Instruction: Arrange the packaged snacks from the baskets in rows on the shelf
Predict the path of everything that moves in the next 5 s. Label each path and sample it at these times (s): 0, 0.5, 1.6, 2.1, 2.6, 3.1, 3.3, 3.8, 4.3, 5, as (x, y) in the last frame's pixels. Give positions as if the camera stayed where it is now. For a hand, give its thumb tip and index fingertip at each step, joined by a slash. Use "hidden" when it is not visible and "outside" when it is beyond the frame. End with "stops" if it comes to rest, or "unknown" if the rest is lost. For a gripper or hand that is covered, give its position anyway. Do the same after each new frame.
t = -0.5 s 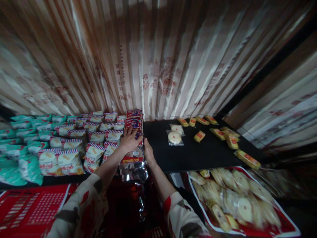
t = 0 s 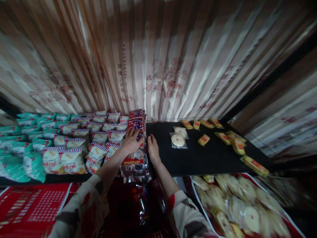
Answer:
red and silver foil snack packet: (134, 157) (139, 160) (141, 161) (141, 161) stops
right hand: (149, 136)/(150, 134) (130, 121)/(130, 117) (129, 124)/(132, 120) (130, 125)/(131, 121) (129, 125)/(131, 121) (129, 126)/(130, 123) (129, 126)/(129, 122) (128, 126)/(131, 121) (128, 127)/(131, 122) (130, 120)/(133, 119)

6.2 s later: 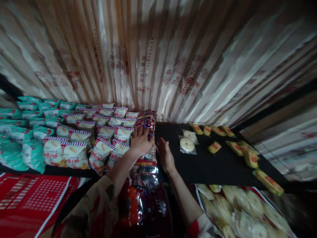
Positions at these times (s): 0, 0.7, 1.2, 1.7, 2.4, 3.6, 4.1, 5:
red and silver foil snack packet: (146, 157) (143, 156) (143, 155) (145, 157) (144, 157) (145, 155) (145, 160) (140, 161)
left hand: (153, 137)/(148, 129) (154, 136)/(147, 129) (153, 134)/(146, 127) (159, 140)/(153, 131) (156, 147)/(151, 134) (155, 145)/(149, 131) (152, 139)/(151, 133) (132, 185)/(131, 167)
right hand: (168, 142)/(160, 137) (160, 145)/(154, 138) (159, 144)/(154, 138) (159, 144)/(154, 138) (161, 144)/(155, 139) (169, 143)/(161, 138) (171, 166)/(162, 157) (164, 167)/(155, 160)

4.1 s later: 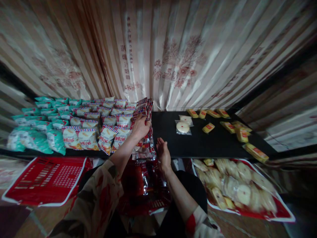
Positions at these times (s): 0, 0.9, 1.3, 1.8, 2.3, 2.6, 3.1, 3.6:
left hand: (148, 121)/(147, 117) (133, 156)/(132, 143) (134, 149)/(134, 143) (138, 146)/(133, 135) (139, 142)/(136, 134) (142, 139)/(138, 131) (145, 135)/(141, 129) (145, 133)/(145, 128)
right hand: (165, 141)/(158, 137) (160, 143)/(153, 140) (158, 145)/(152, 142) (155, 146)/(152, 142) stops

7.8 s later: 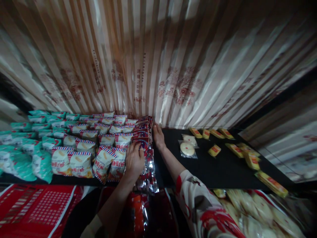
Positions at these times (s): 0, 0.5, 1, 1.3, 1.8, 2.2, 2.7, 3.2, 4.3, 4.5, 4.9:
left hand: (141, 148)/(140, 144) (145, 149)/(144, 143) (143, 151)/(143, 146) (142, 152)/(142, 146) (141, 152)/(141, 147) (141, 153)/(145, 146) (139, 146)/(141, 142) (143, 138)/(138, 133) (147, 137)/(142, 132) stops
right hand: (154, 125)/(152, 123) (144, 129)/(143, 130) (144, 129)/(143, 127) (148, 130)/(146, 129) (155, 159)/(156, 150) (149, 154)/(150, 145) (147, 155)/(148, 145) (149, 155)/(149, 146) (158, 156)/(160, 146) (157, 157)/(160, 146) (152, 149)/(152, 141)

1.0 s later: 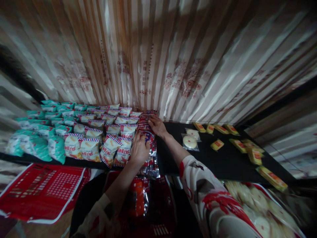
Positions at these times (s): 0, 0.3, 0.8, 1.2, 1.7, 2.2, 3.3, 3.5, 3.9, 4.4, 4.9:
left hand: (147, 141)/(147, 137) (146, 141)/(146, 137) (145, 141)/(145, 137) (145, 142)/(149, 137) (143, 136)/(146, 133) (147, 130)/(143, 125) (151, 129)/(146, 124) (150, 128)/(146, 124) (151, 128)/(147, 124) (128, 174)/(133, 171) (136, 212)/(139, 209)
right hand: (149, 121)/(147, 120) (153, 122)/(151, 121) (159, 148)/(159, 141) (153, 143)/(154, 136) (151, 145)/(152, 136) (152, 145)/(153, 137) (161, 146)/(164, 138) (160, 147)/(164, 137) (156, 139)/(156, 133) (177, 169)/(175, 162) (143, 192)/(142, 189)

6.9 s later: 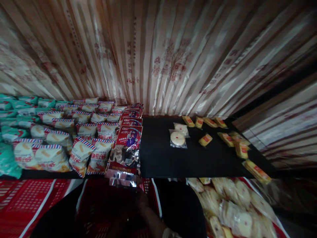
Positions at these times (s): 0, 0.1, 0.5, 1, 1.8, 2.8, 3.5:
red and silver foil snack packet: hidden (129, 202) (121, 215) (153, 228) (177, 194) (129, 135) (129, 122)

